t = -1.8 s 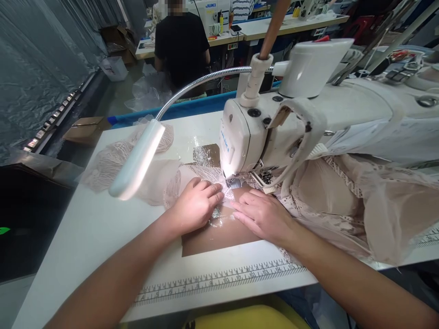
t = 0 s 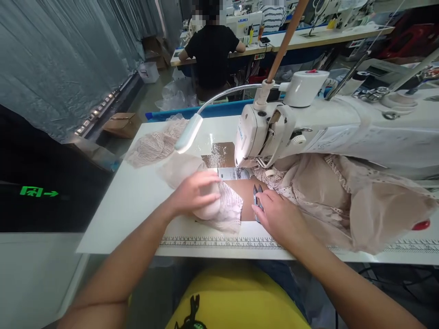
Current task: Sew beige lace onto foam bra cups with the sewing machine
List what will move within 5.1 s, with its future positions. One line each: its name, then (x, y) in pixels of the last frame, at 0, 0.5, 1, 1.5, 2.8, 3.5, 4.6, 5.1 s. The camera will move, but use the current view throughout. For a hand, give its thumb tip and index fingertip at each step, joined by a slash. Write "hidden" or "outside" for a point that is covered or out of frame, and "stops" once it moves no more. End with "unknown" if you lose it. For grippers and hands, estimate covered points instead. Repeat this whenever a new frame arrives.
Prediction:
foam bra cup with beige lace: (218, 203) (215, 207) (221, 221) (221, 224) (224, 223) (225, 222) (222, 227) (226, 230)
black metal thread snips: (257, 201) (253, 193) (236, 189) (231, 195) (237, 193) (242, 194) (244, 205) (239, 198)
left hand: (219, 198)/(223, 183) (214, 186)/(211, 187) (224, 198)/(231, 200) (227, 199)/(214, 207) (219, 178)/(219, 188) (202, 194)/(208, 190) (222, 196)/(226, 195) (229, 202)/(234, 204)
right hand: (255, 205)/(258, 203) (260, 198)/(260, 204) (240, 189)/(229, 186) (231, 197)/(223, 194) (230, 198)/(232, 201) (236, 198)/(235, 200) (237, 209)/(240, 210) (232, 199)/(228, 198)

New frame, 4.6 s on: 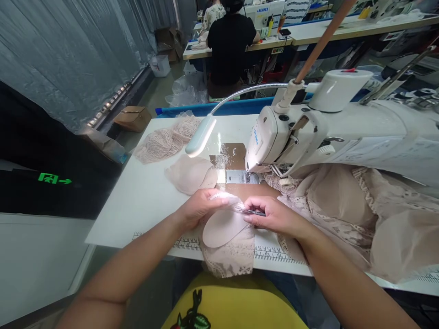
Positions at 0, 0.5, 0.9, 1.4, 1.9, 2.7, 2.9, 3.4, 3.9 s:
foam bra cup with beige lace: (228, 233) (233, 238) (233, 238) (232, 233) (232, 237) (234, 237) (234, 237) (234, 234) (254, 234)
foam bra cup with beige lace: (191, 175) (191, 175) (191, 175) (191, 175) (191, 175) (191, 175) (191, 175) (191, 175) (199, 203)
black metal thread snips: (252, 212) (248, 204) (244, 203) (253, 206) (253, 210) (245, 203) (244, 204) (256, 200) (262, 213)
left hand: (231, 202)/(234, 200) (238, 208)/(242, 210) (239, 207)/(240, 215) (221, 200)/(220, 204) (233, 210)/(239, 192) (237, 206)/(236, 210) (237, 208)/(233, 213) (227, 188)/(229, 179) (212, 180)/(209, 183)
right hand: (245, 216)/(248, 217) (241, 206)/(236, 204) (239, 202)/(234, 204) (243, 212)/(235, 192) (246, 214)/(234, 198) (242, 205)/(233, 198) (239, 208)/(232, 203) (243, 202)/(239, 189) (261, 214)/(257, 218)

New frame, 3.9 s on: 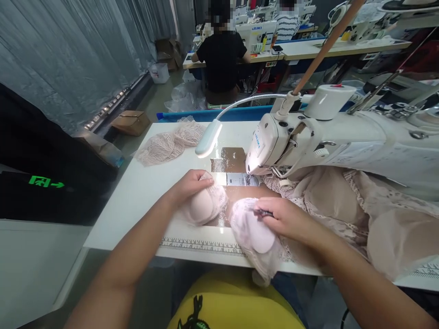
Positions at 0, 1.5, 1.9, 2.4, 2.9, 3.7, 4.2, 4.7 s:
foam bra cup with beige lace: (204, 203) (203, 201) (207, 216) (209, 212) (211, 210) (212, 217) (215, 215) (216, 213)
black metal thread snips: (263, 213) (244, 188) (234, 197) (240, 190) (235, 195) (231, 197) (235, 197) (235, 193)
left hand: (215, 181)/(211, 185) (196, 207)/(195, 211) (222, 203)/(220, 203) (227, 199)/(227, 200) (229, 195)/(229, 197) (233, 204)/(219, 209) (228, 194)/(228, 203) (225, 199)/(225, 190)
right hand: (262, 214)/(258, 218) (234, 191)/(236, 193) (226, 202)/(230, 206) (233, 191)/(230, 193) (230, 199)/(226, 191) (227, 202)/(227, 198) (227, 202)/(225, 197) (230, 197)/(230, 199)

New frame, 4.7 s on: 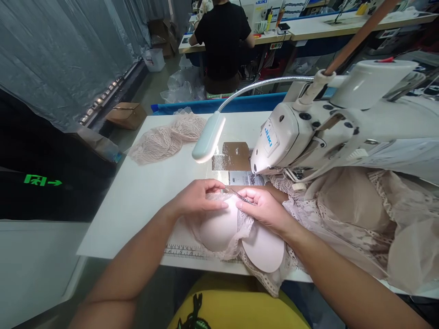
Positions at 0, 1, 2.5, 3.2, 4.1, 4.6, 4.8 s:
foam bra cup with beige lace: (219, 227) (219, 233) (227, 227) (234, 227) (236, 221) (234, 221) (234, 225)
black metal thread snips: (240, 196) (239, 202) (245, 192) (249, 192) (252, 192) (253, 192) (250, 195)
left hand: (228, 204)/(228, 192) (237, 207)/(231, 211) (232, 201)/(229, 207) (235, 202)/(237, 203) (230, 200)/(230, 208) (215, 184)/(228, 171) (225, 201)/(241, 189)
right hand: (235, 201)/(234, 202) (237, 205)/(234, 203) (239, 195)/(239, 203) (238, 200)/(236, 201) (241, 194)/(248, 201) (247, 199)/(245, 202) (247, 201)/(243, 205)

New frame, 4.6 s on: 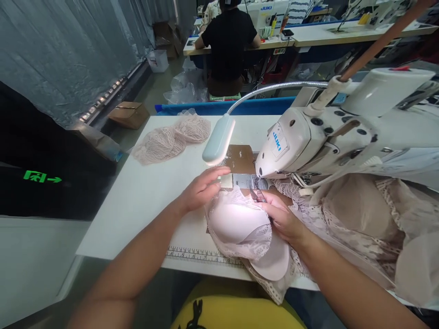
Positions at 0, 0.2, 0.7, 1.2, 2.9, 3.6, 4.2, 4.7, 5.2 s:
foam bra cup with beige lace: (238, 225) (238, 229) (235, 228) (225, 223) hidden hidden hidden hidden hidden
black metal thread snips: (258, 196) (256, 199) (257, 197) (264, 205) (290, 234) outside (357, 270) (274, 250) (207, 245)
bra cup with beige lace and mesh: hidden hidden hidden hidden hidden hidden outside (186, 285) (185, 283)
bra cup with beige lace and mesh: hidden hidden hidden hidden hidden outside (323, 237) (211, 222) (201, 211)
left hand: (219, 186)/(233, 173) (229, 204)/(246, 193) (220, 199)/(216, 202) (214, 197)/(214, 197) unknown
right hand: (253, 203)/(250, 206) (253, 205)/(247, 208) (246, 200)/(246, 205) (254, 204)/(250, 197) (285, 231)/(272, 225) (416, 274)/(422, 265) unknown

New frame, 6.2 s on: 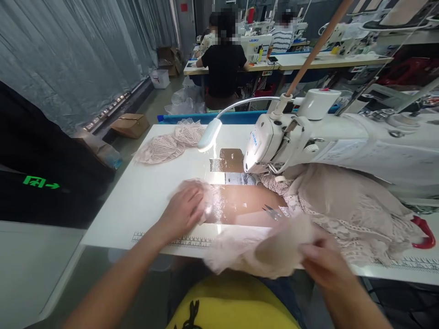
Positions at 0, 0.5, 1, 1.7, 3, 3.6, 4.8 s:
bra cup with beige lace and mesh: (261, 249) (225, 239) (257, 226) (249, 245) (236, 219) (227, 236) (231, 244)
bra cup with beige lace and mesh: (192, 198) (156, 188) stops
left hand: (202, 207)/(207, 195) (222, 262)/(236, 227) (204, 225)/(200, 204) (232, 278)/(246, 227) (240, 231)/(240, 211) (223, 254)/(224, 207) (233, 229)/(227, 238)
right hand: (268, 234)/(256, 222) (240, 255)/(241, 261) (283, 229)/(279, 232) (243, 242)/(241, 242) (243, 220)/(260, 240) (236, 238)/(240, 241) (236, 226)/(239, 234)

